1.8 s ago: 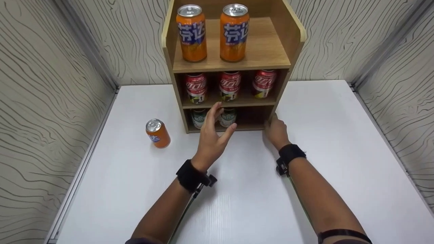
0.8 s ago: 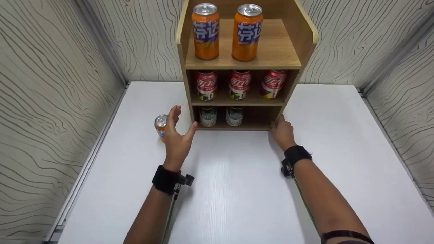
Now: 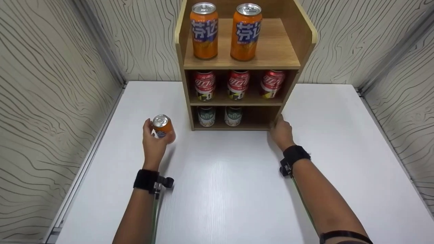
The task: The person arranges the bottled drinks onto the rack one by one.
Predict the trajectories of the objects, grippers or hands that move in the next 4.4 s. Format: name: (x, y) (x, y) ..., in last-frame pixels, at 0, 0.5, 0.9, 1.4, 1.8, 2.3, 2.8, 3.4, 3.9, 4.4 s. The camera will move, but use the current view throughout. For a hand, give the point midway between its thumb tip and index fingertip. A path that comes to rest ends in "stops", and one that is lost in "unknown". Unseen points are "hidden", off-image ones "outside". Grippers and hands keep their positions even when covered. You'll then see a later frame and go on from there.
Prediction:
orange Fanta can: (164, 129) (163, 128) (164, 127) (163, 127) (166, 115) (174, 101) (207, 77) (258, 58) (290, 35) (296, 27)
left hand: (166, 131) (164, 132) (170, 130) (170, 129) (171, 118) (180, 102) (212, 77) (258, 56) (291, 33) (301, 27)

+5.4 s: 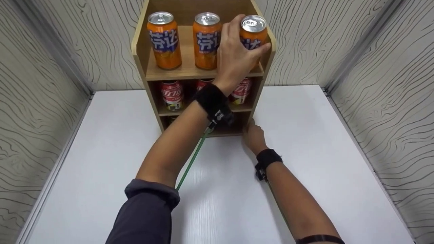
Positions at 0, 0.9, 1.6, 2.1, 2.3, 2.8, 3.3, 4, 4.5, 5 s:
left hand: (261, 37) (252, 45) (254, 45) (253, 48) (253, 48) (252, 50) (247, 57) (216, 88) (200, 112) (187, 136)

